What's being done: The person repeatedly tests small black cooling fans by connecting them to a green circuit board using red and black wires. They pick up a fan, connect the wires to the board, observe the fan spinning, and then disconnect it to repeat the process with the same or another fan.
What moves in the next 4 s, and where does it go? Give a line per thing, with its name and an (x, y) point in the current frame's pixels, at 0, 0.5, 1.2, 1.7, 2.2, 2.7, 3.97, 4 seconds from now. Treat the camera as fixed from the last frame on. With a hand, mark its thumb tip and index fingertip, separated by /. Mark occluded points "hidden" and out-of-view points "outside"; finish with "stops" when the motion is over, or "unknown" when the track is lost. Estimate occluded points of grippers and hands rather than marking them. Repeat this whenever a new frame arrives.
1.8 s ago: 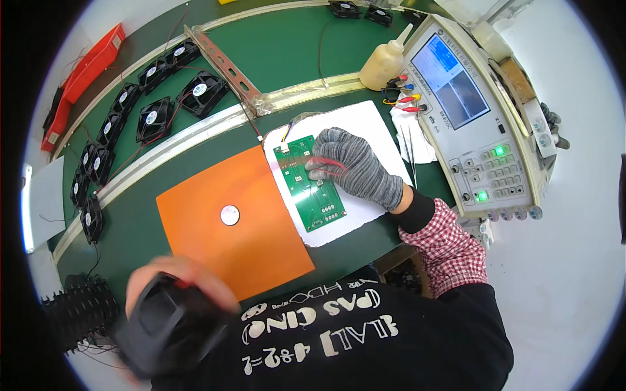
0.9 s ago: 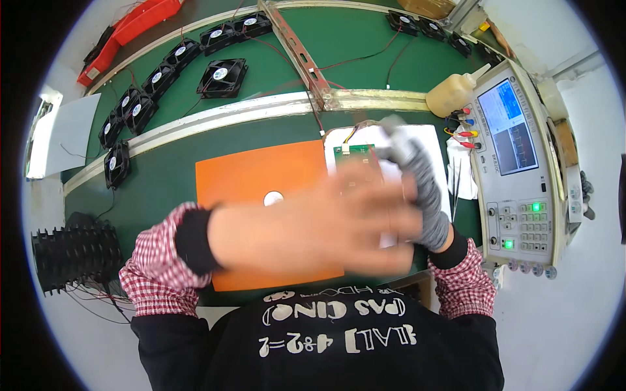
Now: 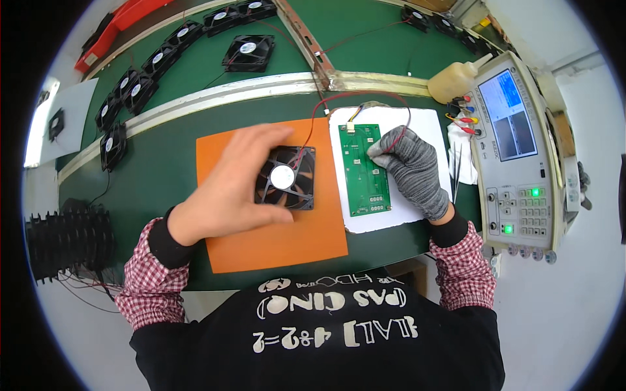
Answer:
black cooling fan: (286, 178) (295, 185) (282, 237) (398, 16) stops
black cooling fan: (248, 53) (248, 53) (248, 53) (265, 53) (188, 135) (288, 165) (312, 154) (334, 121)
left hand: (280, 207)/(291, 132) (288, 206)/(307, 162) (278, 272)/(239, 205) (263, 68)/(268, 22) (233, 116)/(201, 60) (277, 153)/(276, 127) (313, 204)/(289, 71) (336, 171)/(331, 39)
right hand: (377, 159)/(375, 152) (373, 160)/(369, 157) (366, 163)/(365, 156) (378, 145)/(382, 124) (358, 274)/(347, 266) (373, 155)/(369, 141) (369, 161)/(371, 155) (372, 161)/(373, 154)

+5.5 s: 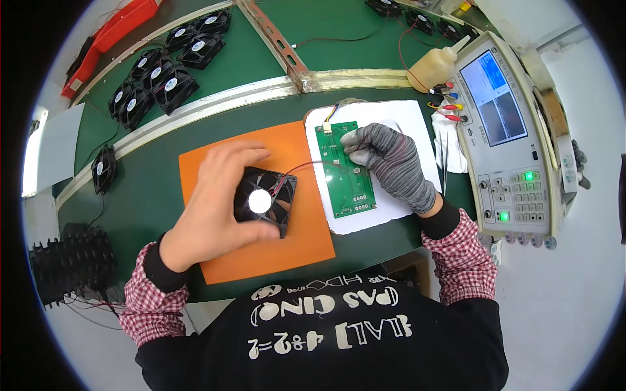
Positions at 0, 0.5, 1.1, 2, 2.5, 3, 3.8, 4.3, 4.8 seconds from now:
black cooling fan: (263, 201) (259, 326) (326, 174) (396, 4) stops
black cooling fan: (174, 90) (174, 90) (174, 90) (174, 90) (325, 183) (237, 158) (284, 302) (184, 298) (370, 0)
black cooling fan: (201, 50) (201, 50) (201, 50) (201, 50) (201, 50) (201, 50) (201, 50) (201, 50) (236, 40)
left hand: (270, 227)/(269, 163) (245, 326)/(259, 277) (324, 184)/(319, 95) (355, 194)/(376, 177) (279, 211)/(274, 211) (210, 197)/(216, 190) (269, 306)/(255, 245) (172, 246)/(172, 210) (252, 54)/(232, 20)
right hand: (354, 154)/(348, 144) (349, 161)/(345, 154) (352, 161)/(351, 154) (360, 145)/(354, 133) (343, 173)/(332, 132) (363, 155)/(358, 147) (347, 166)/(350, 156) (346, 164)/(351, 156) (354, 154)/(363, 134)

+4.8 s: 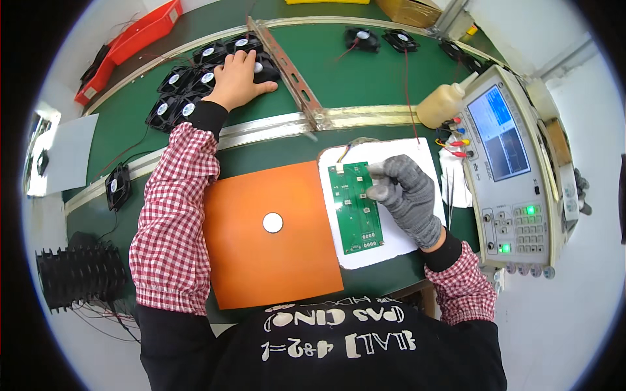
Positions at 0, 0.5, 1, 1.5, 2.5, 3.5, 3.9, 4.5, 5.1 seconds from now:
black cooling fan: (259, 69) (278, 231) (284, 217) (289, 216) (296, 244) (362, 42) stops
black cooling fan: (189, 110) (189, 110) (189, 110) (189, 110) (189, 110) (259, 97) (348, 223) (289, 227) (215, 361)
left hand: (274, 85)/(255, 49) (264, 246)/(293, 237) (252, 209)/(270, 184) (291, 250)/(293, 184) (289, 268)/(283, 233) (260, 109)/(260, 97) (311, 216)/(307, 202) (288, 229)/(278, 192) (185, 351)/(258, 345)
right hand: (367, 192)/(376, 173) (368, 215)/(355, 202) (366, 196)/(367, 188) (371, 195)/(364, 189) (366, 198)/(361, 192) (377, 185)/(381, 164) (348, 293)/(332, 283) (371, 195)/(363, 190) (364, 198)/(363, 190)

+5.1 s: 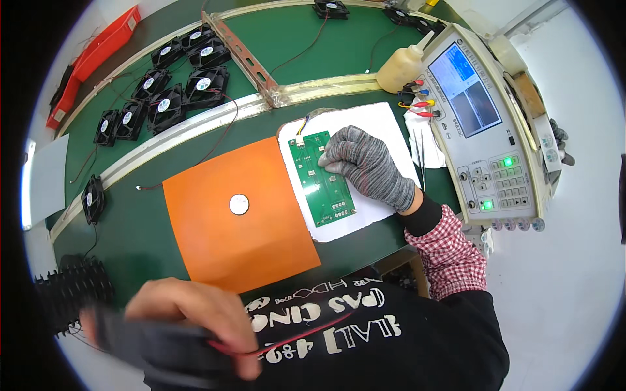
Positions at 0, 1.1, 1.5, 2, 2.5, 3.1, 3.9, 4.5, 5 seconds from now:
black cooling fan: (164, 347) (361, 12) stops
black cooling fan: (205, 86) (219, 81) (140, 126) (247, 202) (247, 312) (310, 157) (349, 11) stops
black cooling fan: (166, 109) (166, 109) (166, 109) (166, 109) (166, 109) (166, 109) (207, 201) (242, 198) (245, 196)
left hand: (149, 344)/(221, 332) (226, 97)/(218, 95) (153, 163)/(150, 169) (261, 240)/(262, 197) (261, 343)/(253, 256) (293, 166)/(291, 93) (193, 202)/(218, 177) (242, 215)/(236, 154) (259, 231)/(253, 156)
right hand: (328, 170)/(326, 163) (335, 145)/(334, 110) (336, 166)/(322, 142) (328, 169)/(329, 159) (326, 176)/(327, 163) (328, 170)/(330, 162) (347, 172)/(332, 160) (332, 168)/(325, 158) (335, 170)/(324, 167)

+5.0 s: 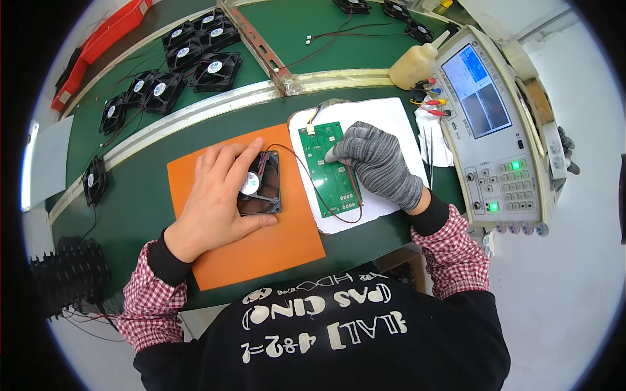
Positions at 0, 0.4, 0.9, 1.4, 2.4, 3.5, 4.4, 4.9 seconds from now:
black cooling fan: (252, 183) (169, 323) (286, 119) (320, 3) (320, 3) hidden hidden hidden
black cooling fan: (215, 71) (215, 71) (247, 102) (299, 154) (249, 191) (314, 93) hidden hidden
black cooling fan: (163, 93) (163, 93) (163, 93) (163, 93) (163, 93) hidden (224, 168) hidden
left hand: (263, 221)/(262, 143) (147, 299)/(206, 284) (278, 150)/(248, 44) (290, 167)/(324, 128) (258, 221)/(245, 146) (291, 125)/(283, 35) (246, 189)/(224, 123) unknown
right hand: (344, 162)/(333, 158) (341, 160)/(333, 152) (341, 158)/(338, 153) (346, 156)/(354, 112) (341, 160)/(340, 150) (337, 160)/(344, 152) (349, 149)/(350, 143) (350, 146)/(351, 142)

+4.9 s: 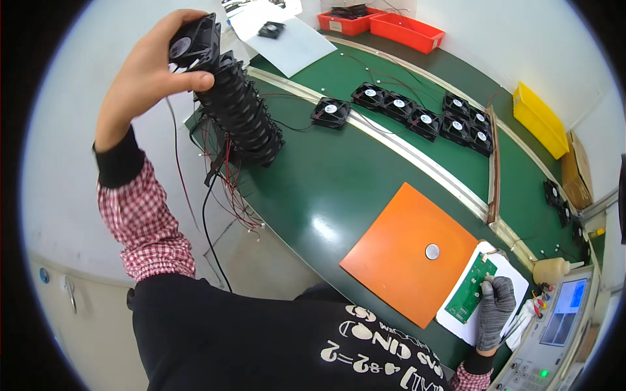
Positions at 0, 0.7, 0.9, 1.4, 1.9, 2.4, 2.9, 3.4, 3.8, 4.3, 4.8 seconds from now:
black cooling fan: (193, 46) (194, 68) (194, 68) (194, 68) (194, 68) (194, 68) (194, 68) hidden hidden hidden hidden
black cooling fan: (331, 112) (331, 112) (341, 109) (388, 168) (445, 259) (441, 259) (445, 264) (436, 269) (437, 260) (434, 287) (433, 286)
left hand: (217, 78)/(208, 13) (357, 131)/(339, 107) (365, 120)/(347, 98) (413, 296)/(436, 307) (438, 230)/(463, 237) (418, 282)/(468, 243) (422, 283)/(474, 252) (439, 271)/(459, 258) (417, 278)/(456, 234) (410, 301)/(453, 263) (408, 298)/(451, 267)
right hand: (486, 286)/(488, 284) (485, 287)/(487, 283) (483, 288)/(487, 284) (472, 303)/(477, 286) (480, 286)/(484, 281) (475, 287)/(482, 283) (472, 289)/(480, 283) (507, 307)/(517, 294) (572, 347)/(578, 344) (469, 311)/(482, 296) (445, 305)/(455, 295)

